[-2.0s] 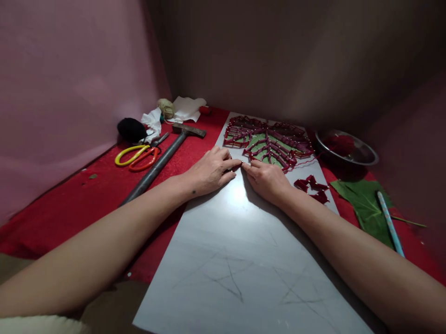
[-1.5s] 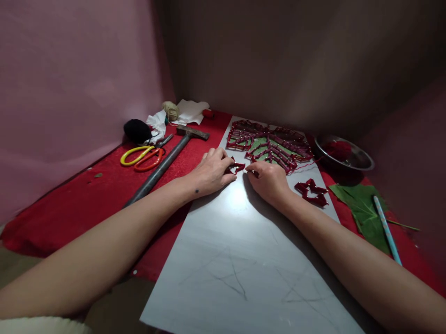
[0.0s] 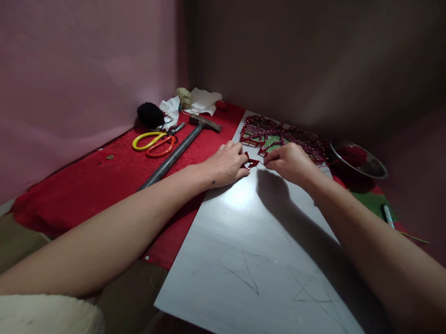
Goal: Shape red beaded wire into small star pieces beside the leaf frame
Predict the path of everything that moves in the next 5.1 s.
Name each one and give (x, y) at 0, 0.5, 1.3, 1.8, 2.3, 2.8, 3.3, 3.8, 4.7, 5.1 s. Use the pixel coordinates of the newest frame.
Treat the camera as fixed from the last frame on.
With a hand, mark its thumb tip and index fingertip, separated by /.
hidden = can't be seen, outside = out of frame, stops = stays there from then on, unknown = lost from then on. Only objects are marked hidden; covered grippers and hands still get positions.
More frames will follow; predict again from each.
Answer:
left hand: (250, 171)/(247, 163) (248, 170)/(246, 159) (250, 172)/(257, 160) (252, 171)/(259, 162) (252, 171)/(259, 161) (253, 171)/(257, 164) (253, 172)/(259, 165) (255, 178)/(257, 162) (258, 178)/(252, 164) (257, 178)/(250, 168)
right hand: (268, 163)/(264, 166) (268, 153)/(266, 150) (272, 160)/(266, 159) (267, 172)/(258, 162) (267, 172)/(256, 164) (266, 172)/(256, 164) (269, 171)/(255, 164) (275, 154)/(270, 156) (251, 152)/(247, 152) (254, 158)/(250, 165)

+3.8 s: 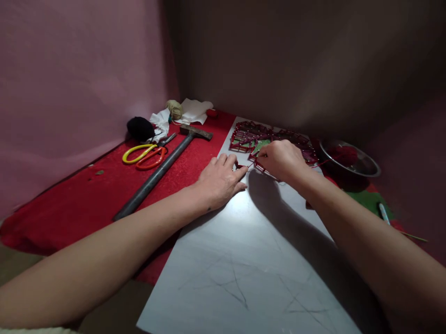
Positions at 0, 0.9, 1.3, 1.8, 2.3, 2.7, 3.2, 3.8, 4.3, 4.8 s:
red wire strand forming a small star: (240, 168) (239, 170) (236, 168) (239, 168) (236, 170) (237, 170) (230, 170) (238, 170) (232, 168) (232, 169)
left hand: (245, 184)/(246, 169) (248, 185)/(241, 170) (246, 185)/(239, 174) (246, 185)/(240, 175) (230, 163)/(236, 161) (229, 168)/(235, 170) (217, 152)/(224, 153) (230, 163)/(236, 162) (222, 153)/(226, 155) (218, 158)/(226, 161)
right hand: (263, 159)/(260, 161) (240, 159)/(237, 159) (242, 165)/(240, 171) (250, 168)/(245, 172) (253, 164)/(242, 168) (246, 152)/(246, 153) (236, 158)/(237, 160) (247, 161)/(237, 163) (252, 164)/(237, 161) (253, 165)/(237, 161)

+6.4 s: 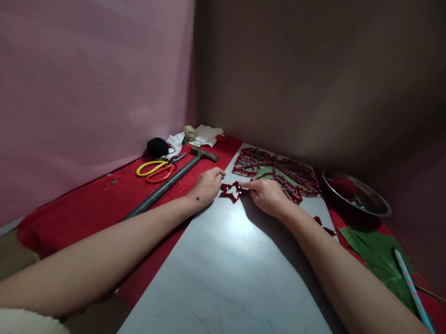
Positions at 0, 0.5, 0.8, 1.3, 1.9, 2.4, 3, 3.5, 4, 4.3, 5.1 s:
left hand: (220, 175)/(226, 176) (221, 175)/(227, 176) (221, 175)/(227, 176) (222, 175)/(227, 177) (226, 175)/(232, 176) (231, 180)/(238, 182) (229, 179)/(235, 179) (223, 173)/(222, 167) (222, 176)/(226, 171) (222, 176)/(227, 174) (221, 177)/(228, 175)
right hand: (253, 189)/(238, 184) (253, 190)/(238, 184) (253, 190)/(238, 184) (253, 190)/(238, 184) (253, 190)/(238, 184) (253, 189)/(239, 183) (246, 173)/(246, 175) (233, 182)/(234, 188) (243, 185)/(242, 189) stops

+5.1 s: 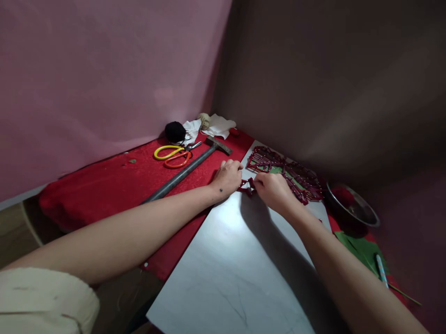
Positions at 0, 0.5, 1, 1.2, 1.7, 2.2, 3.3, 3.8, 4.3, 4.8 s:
left hand: (238, 171)/(242, 170) (239, 170)/(244, 171) (241, 175)/(248, 177) (243, 177)/(248, 181) (244, 178)/(247, 181) (247, 177)/(248, 181) (245, 175)/(243, 176) (244, 172)/(242, 173) (239, 178)/(238, 180) (239, 178)/(237, 182)
right hand: (259, 181)/(255, 186) (249, 181)/(246, 181) (258, 180)/(256, 181) (256, 177)/(254, 178) (253, 178)/(250, 177) (254, 182)/(247, 180) (249, 168)/(247, 171) (255, 166)/(253, 167) (254, 178)/(249, 178) (259, 180)/(252, 180)

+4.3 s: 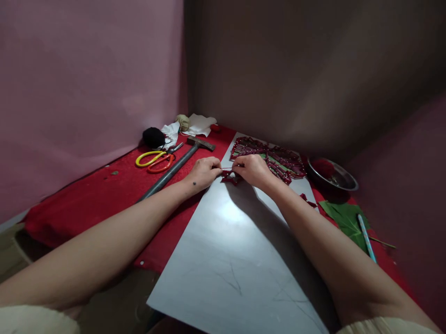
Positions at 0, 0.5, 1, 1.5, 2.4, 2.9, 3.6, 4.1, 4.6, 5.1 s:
right hand: (236, 167)/(232, 169) (240, 168)/(235, 170) (246, 165)/(240, 165) (243, 165)/(236, 164) (228, 170)/(225, 167) (226, 167)/(226, 169) (239, 163)/(233, 160) (344, 143)/(336, 143) (342, 163)/(339, 161) (234, 168)/(230, 169)

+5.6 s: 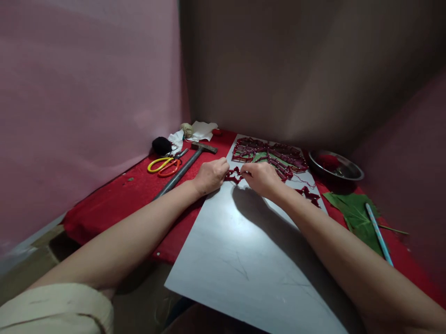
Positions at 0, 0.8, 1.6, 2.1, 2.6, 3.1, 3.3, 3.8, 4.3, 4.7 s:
left hand: (226, 171)/(226, 174) (229, 173)/(231, 175) (220, 177)/(231, 174) (213, 184)/(227, 179) (214, 173)/(226, 168) (216, 174)/(225, 172) (217, 174)/(225, 172) (227, 178)/(229, 180) stops
right hand: (244, 172)/(240, 175) (249, 172)/(243, 175) (244, 166)/(241, 170) (228, 164)/(225, 169) (238, 188)/(236, 192) (236, 186)/(230, 185) (236, 186)/(229, 184) (229, 180)/(224, 182) (230, 181)/(223, 183) (235, 180)/(228, 180)

